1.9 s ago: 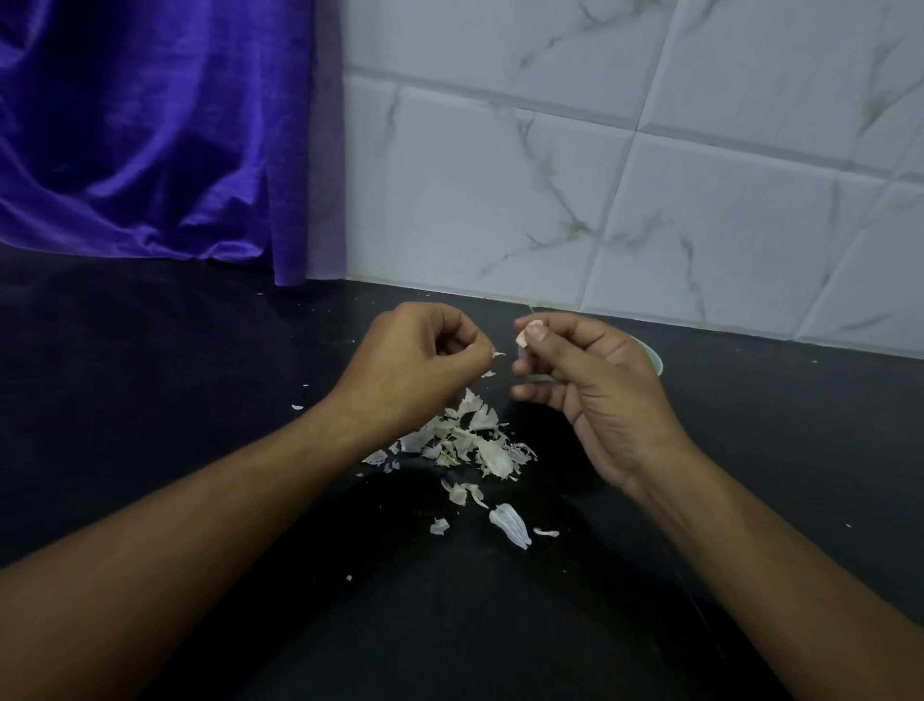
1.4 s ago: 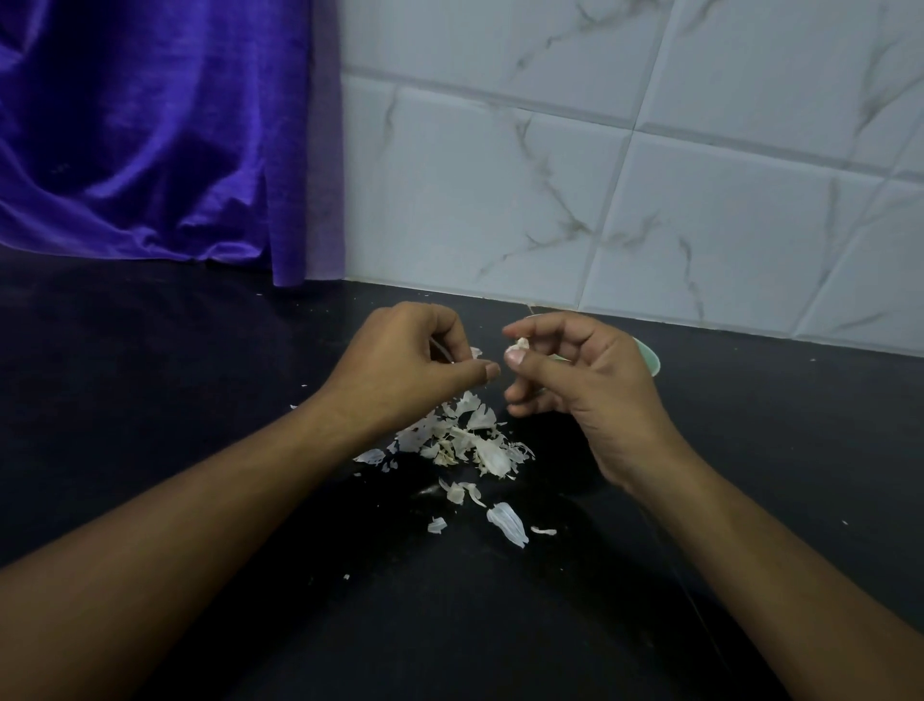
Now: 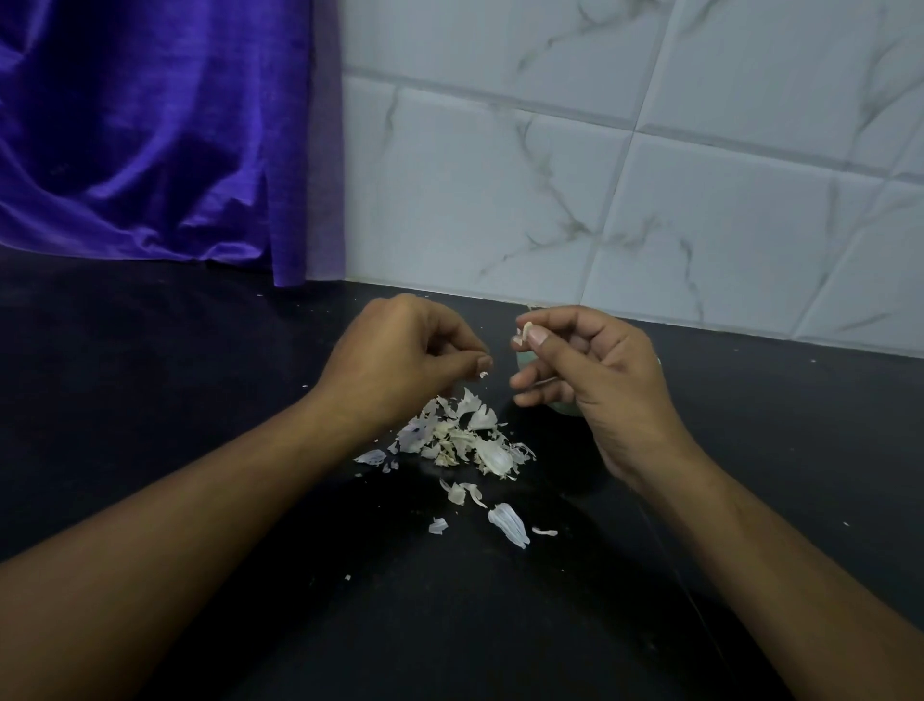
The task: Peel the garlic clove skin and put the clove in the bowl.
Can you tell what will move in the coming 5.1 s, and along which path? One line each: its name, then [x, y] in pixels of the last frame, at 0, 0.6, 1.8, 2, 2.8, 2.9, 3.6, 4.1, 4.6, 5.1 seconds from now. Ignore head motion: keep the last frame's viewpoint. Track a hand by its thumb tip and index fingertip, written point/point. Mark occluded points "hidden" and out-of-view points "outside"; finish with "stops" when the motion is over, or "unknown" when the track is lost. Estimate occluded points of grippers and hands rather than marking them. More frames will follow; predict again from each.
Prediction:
small garlic clove: [524, 334] [509, 348] [478, 334] [478, 335] [502, 349] [501, 348] [506, 345] [506, 342] [514, 337] [505, 350]
left hand: [493, 362]/[485, 362] [500, 343]/[505, 352] [472, 320]/[470, 329] [472, 321]/[470, 330] [494, 342]/[492, 351] [496, 339]/[490, 352] [498, 338]/[491, 356] [501, 336]/[492, 354] [496, 333]/[500, 339] [498, 339]/[496, 354]
right hand: [532, 335]/[521, 328] [507, 360]/[513, 329] [492, 373]/[520, 371] [498, 368]/[504, 365] [507, 357]/[515, 347] [506, 360]/[513, 351] [506, 360]/[506, 341] [507, 357]/[497, 342] [513, 357]/[516, 331] [505, 363]/[512, 340]

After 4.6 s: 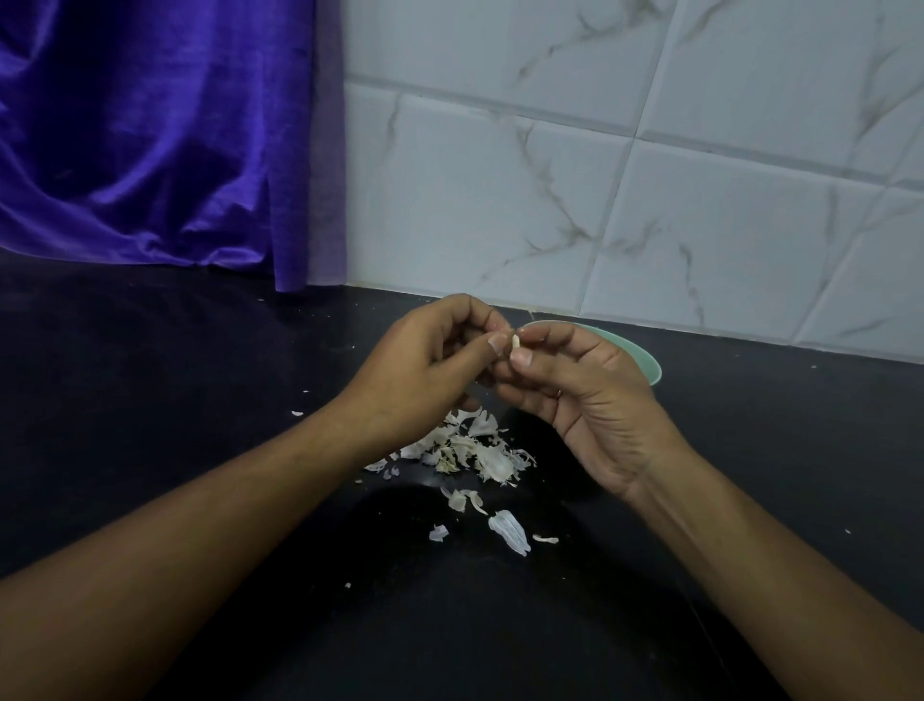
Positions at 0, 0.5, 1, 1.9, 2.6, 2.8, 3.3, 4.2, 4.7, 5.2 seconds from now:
small garlic clove: [515, 343] [506, 356] [497, 351] [506, 345] [504, 350] [504, 358] [503, 355] [503, 356] [525, 341] [523, 353]
left hand: [498, 339]/[502, 345] [499, 345]/[497, 360] [497, 347]/[498, 373] [499, 353]/[496, 361] [495, 349]/[495, 364] [499, 346]/[488, 371] [497, 354]/[497, 369] [505, 362]/[495, 373] [480, 327]/[470, 368] [473, 362]/[482, 355]
right hand: [515, 363]/[517, 337] [506, 369]/[513, 346] [511, 361]/[502, 347] [516, 356]/[511, 351] [514, 359]/[512, 352] [509, 368]/[512, 356] [512, 366]/[513, 358] [508, 368]/[502, 358] [526, 355]/[521, 336] [530, 349]/[527, 342]

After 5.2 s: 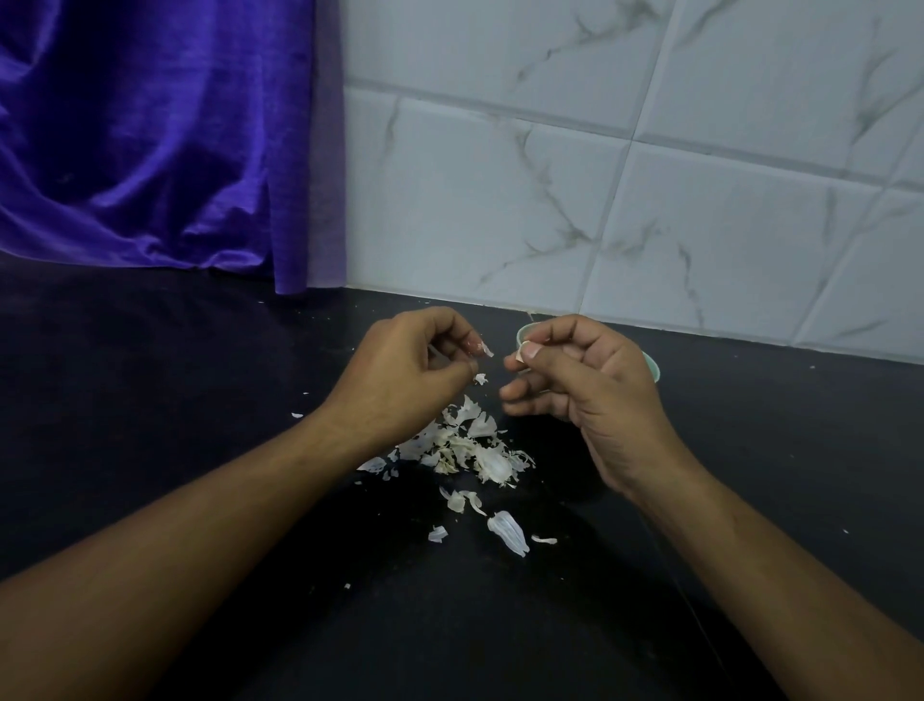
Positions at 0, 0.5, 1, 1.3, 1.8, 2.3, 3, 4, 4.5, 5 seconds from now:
small garlic clove: [521, 354] [585, 320] hidden hidden hidden hidden hidden hidden hidden hidden
garlic clove with thick papery skin: hidden hidden [441, 385] [441, 380] [474, 370] [486, 373] [477, 389] [470, 380] [476, 361] [482, 386]
left hand: [472, 364]/[481, 357] [473, 357]/[458, 376] [458, 357]/[441, 369] [441, 375]/[448, 340] [478, 371]/[482, 359] [481, 377]/[475, 374] [478, 371]/[467, 398] [474, 344]/[471, 397] [495, 353]/[461, 396] [501, 343]/[459, 415]
right hand: [528, 351]/[526, 344] [589, 324]/[585, 317] [603, 307]/[593, 311] [488, 366]/[482, 369] [473, 398]/[490, 380] [475, 394]/[481, 390] [485, 388]/[474, 375] [475, 398]/[472, 375] [490, 368]/[475, 377] [492, 375]/[494, 382]

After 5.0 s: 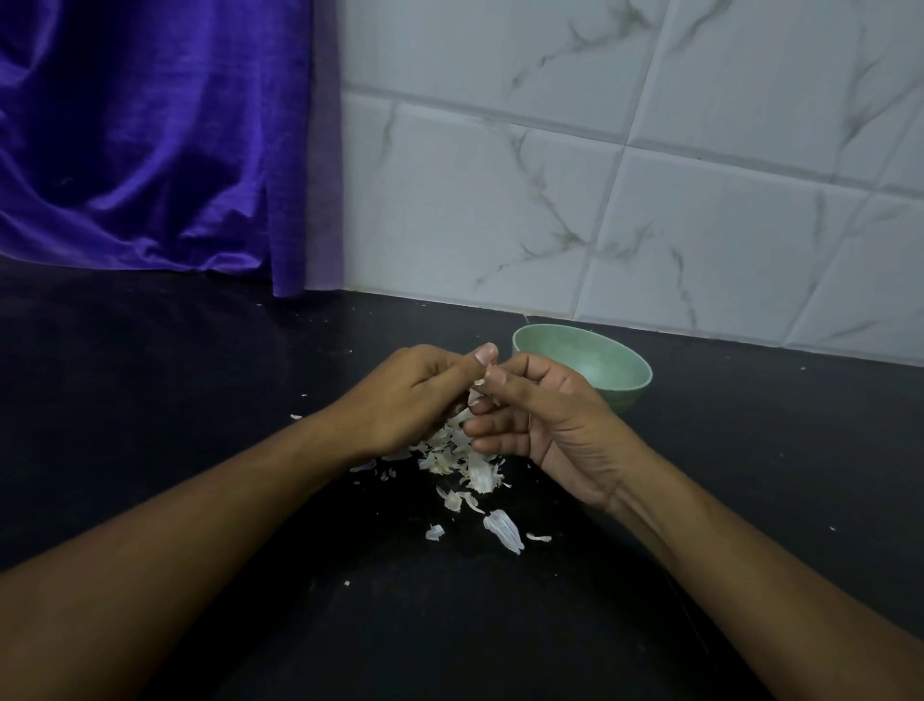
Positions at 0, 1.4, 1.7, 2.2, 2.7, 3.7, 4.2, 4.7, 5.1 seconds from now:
garlic clove with thick papery skin: [478, 387] [473, 383] [473, 383] [479, 389] [541, 518] [532, 509] [494, 405] [481, 404] [482, 411]
left hand: [496, 346]/[456, 416] [504, 395]/[479, 412] [491, 405]/[476, 413] [473, 400]/[452, 427] [459, 407]/[470, 405] [478, 443]/[480, 420] [502, 404]/[484, 409] [479, 404]/[470, 405] [466, 433]/[456, 421]
right hand: [487, 376]/[490, 384] [484, 395]/[478, 395] [483, 390]/[473, 390] [476, 404]/[474, 385] [481, 404]/[486, 400] [540, 535]/[523, 504] [487, 424]/[494, 406] [484, 419]/[479, 404] [485, 423]/[484, 408]

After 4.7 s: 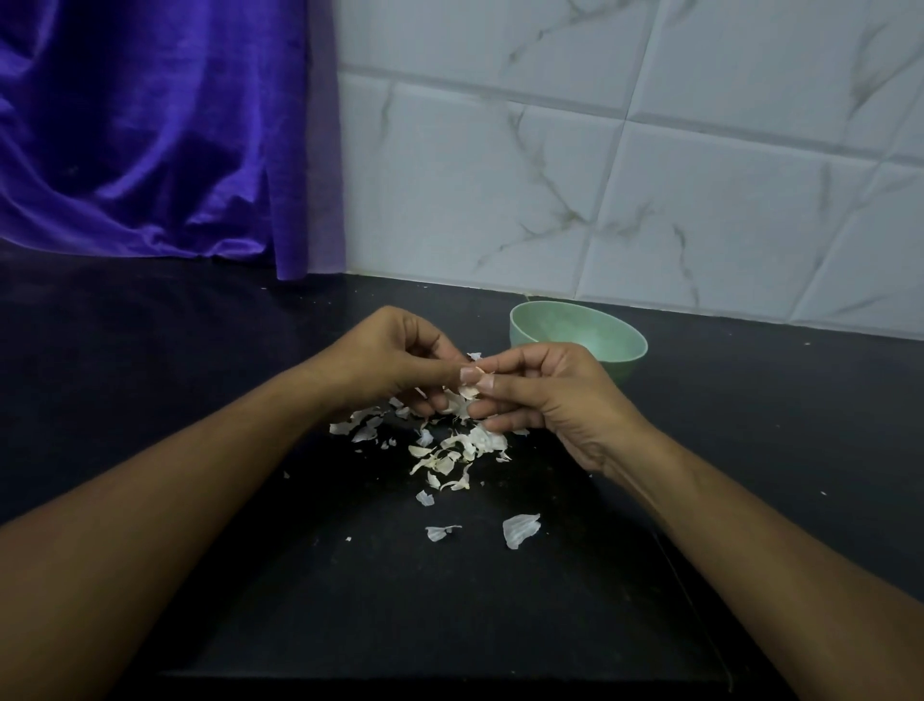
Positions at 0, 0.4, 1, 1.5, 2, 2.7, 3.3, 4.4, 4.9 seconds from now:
garlic clove with thick papery skin: [478, 377] [480, 384] [477, 378] [478, 367] [481, 359] [497, 340] [477, 355] stops
left hand: [474, 375]/[467, 378] [463, 405]/[454, 394] [472, 374]/[465, 390] [474, 363]/[456, 386] [473, 357]/[472, 386] [460, 341]/[446, 383] [478, 353]/[471, 368] stops
right hand: [480, 390]/[475, 376] [481, 394]/[481, 381] [480, 390]/[482, 380] [485, 372]/[484, 368] [483, 364]/[479, 357] [504, 344]/[493, 340] [489, 364]/[491, 357] [496, 353]/[487, 350] [487, 352]/[481, 351]

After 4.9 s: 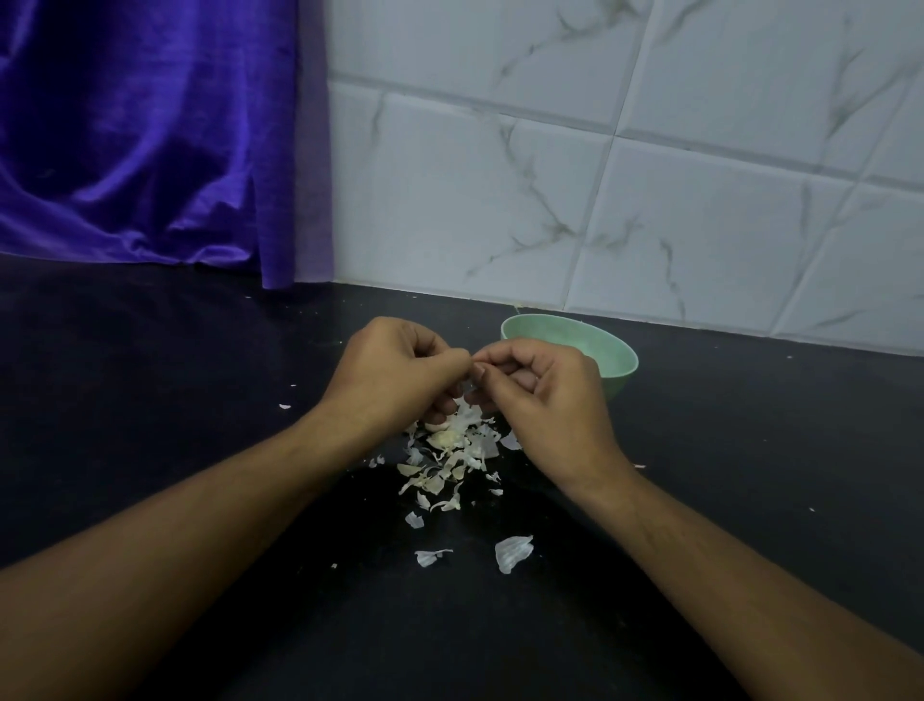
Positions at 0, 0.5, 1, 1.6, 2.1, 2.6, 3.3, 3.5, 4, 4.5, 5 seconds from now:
garlic clove with thick papery skin: [472, 364] [464, 363] [466, 347] [486, 337] [493, 346] [486, 350] [478, 356] [477, 352] [480, 353] [483, 358] [482, 366]
left hand: [463, 366]/[461, 387] [454, 360]/[465, 378] [462, 350]/[467, 363] [452, 359]/[457, 386] [458, 364]/[445, 358] [480, 343]/[475, 351] [470, 347]/[467, 373] [477, 344]/[474, 375] [478, 335]/[468, 366] [474, 358]/[475, 364] [471, 365]/[473, 368]
right hand: [479, 367]/[472, 366] [476, 365]/[468, 356] [484, 350]/[475, 348] [491, 343]/[479, 336] [502, 339]/[484, 337] [493, 357]/[490, 344] [490, 357]/[486, 350] [492, 355]/[485, 350] [490, 360]/[491, 351] [495, 361]/[493, 354] [491, 366]/[487, 359]

